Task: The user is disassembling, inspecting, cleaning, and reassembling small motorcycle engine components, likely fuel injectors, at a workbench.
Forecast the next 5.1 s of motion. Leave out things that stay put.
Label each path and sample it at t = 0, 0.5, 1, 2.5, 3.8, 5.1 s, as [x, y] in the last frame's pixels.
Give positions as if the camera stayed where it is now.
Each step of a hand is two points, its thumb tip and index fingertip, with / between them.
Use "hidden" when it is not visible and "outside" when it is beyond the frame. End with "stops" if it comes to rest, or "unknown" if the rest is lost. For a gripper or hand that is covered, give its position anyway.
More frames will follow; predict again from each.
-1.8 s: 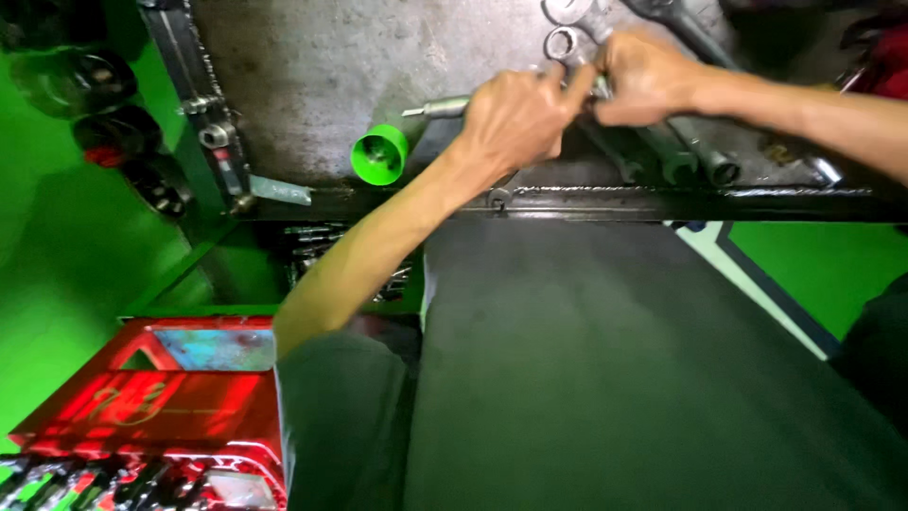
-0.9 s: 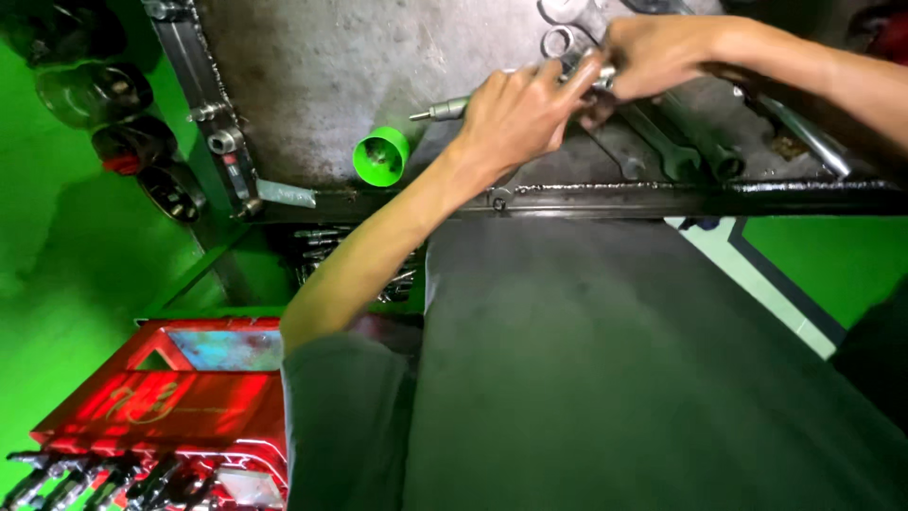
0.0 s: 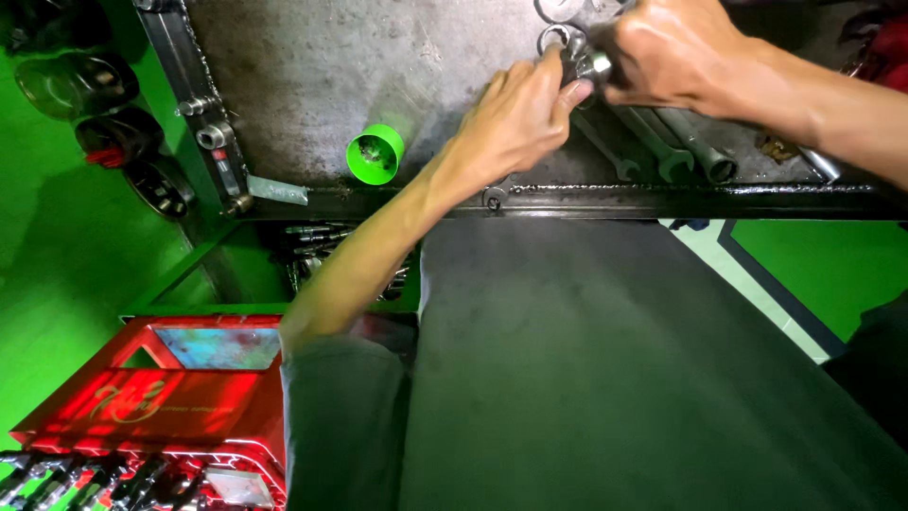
steel fuel injector body: [536, 95] [512, 104] [535, 113] [505, 107] [538, 107] [525, 94]
round injector solenoid cap: [606, 62] [604, 75] [594, 85] [602, 91] [598, 79] [615, 63]
left hand: [581, 90]/[562, 79] [572, 95]/[564, 50] [580, 102]/[560, 99] [541, 111]/[588, 73] [580, 87]/[544, 108] [589, 78]/[578, 19]
right hand: [614, 82]/[625, 61] [605, 97]/[640, 84] [600, 110]/[626, 83] [601, 117]/[594, 111] [593, 79]/[611, 66] [612, 81]/[638, 60]

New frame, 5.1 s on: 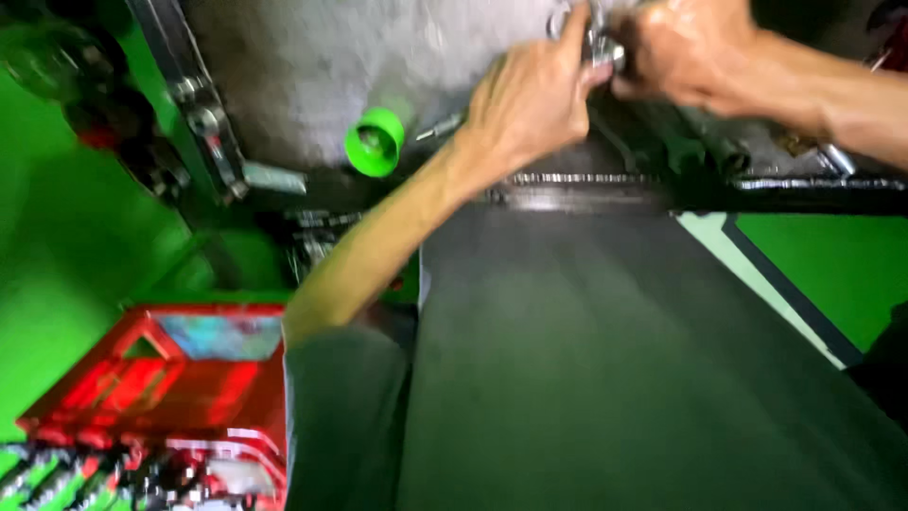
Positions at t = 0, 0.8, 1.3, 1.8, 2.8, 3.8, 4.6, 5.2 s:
steel fuel injector body: [525, 88] [542, 109] [515, 101] [541, 102] [535, 111] [544, 98] [508, 94] [507, 97]
round injector solenoid cap: [619, 54] [603, 83] [615, 70] [604, 76] [596, 84] [612, 62] [616, 85] [598, 71]
left hand: [592, 72]/[582, 9] [581, 89]/[577, 76] [578, 96]/[598, 40] [580, 86]/[575, 109] [579, 81]/[574, 91] [592, 80]/[578, 58] [571, 88]/[604, 69] [573, 95]/[575, 45]
right hand: [615, 74]/[643, 52] [606, 96]/[618, 55] [627, 98]/[638, 98] [599, 107]/[620, 72] [594, 75]/[621, 64] [623, 86]/[655, 66] [611, 115]/[614, 122] [607, 91]/[631, 80]

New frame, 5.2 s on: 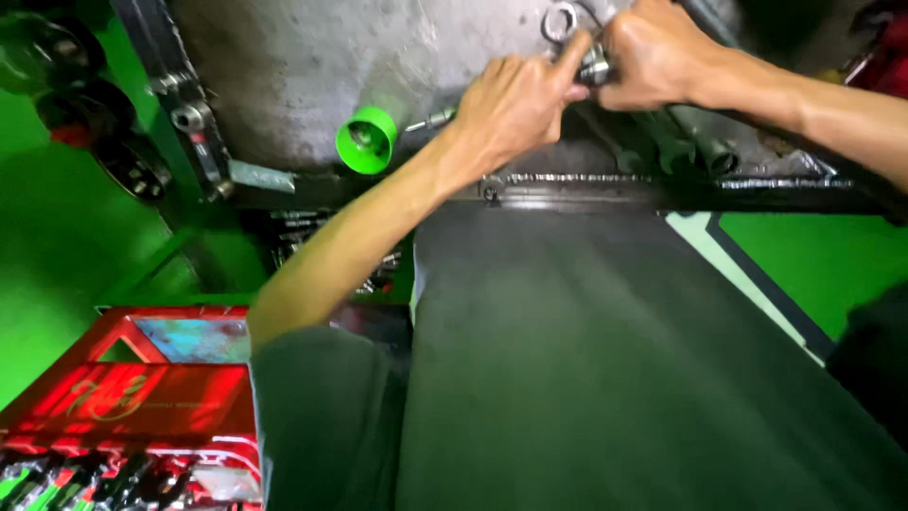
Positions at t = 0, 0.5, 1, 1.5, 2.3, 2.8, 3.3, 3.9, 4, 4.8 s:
steel fuel injector body: [511, 94] [519, 119] [491, 58] [461, 37] [576, 165] hidden hidden hidden hidden hidden
round injector solenoid cap: [600, 68] [584, 75] [562, 49] [525, 37] [738, 303] [799, 448] outside outside outside outside
left hand: [577, 92]/[580, 41] [571, 82]/[540, 106] [517, 43]/[514, 40] [488, 39]/outside [642, 205]/[667, 186] [776, 424]/[795, 439] [844, 495]/[855, 491] outside outside outside
right hand: [609, 89]/[633, 77] [613, 47]/[606, 51] [537, 69]/[549, 36] [521, 48]/[527, 21] [735, 308]/[753, 295] [797, 441]/[798, 447] outside outside outside outside

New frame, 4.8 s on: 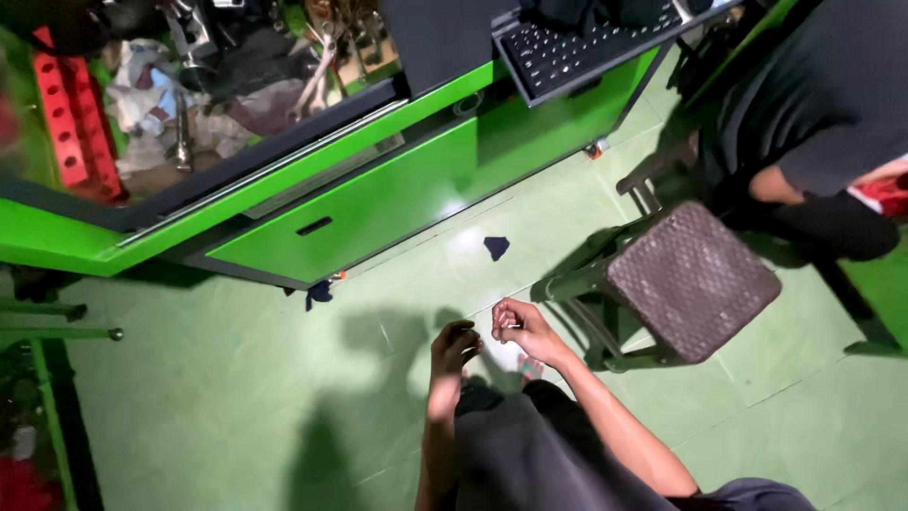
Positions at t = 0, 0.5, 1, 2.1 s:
round injector solenoid cap: [508, 321] [508, 303] [355, 358] outside
left hand: [473, 331]/[472, 323] [471, 333]/[470, 325] [320, 414]/[321, 405] outside
right hand: [501, 335]/[492, 318] [500, 319]/[497, 304] [356, 372]/[346, 365] outside

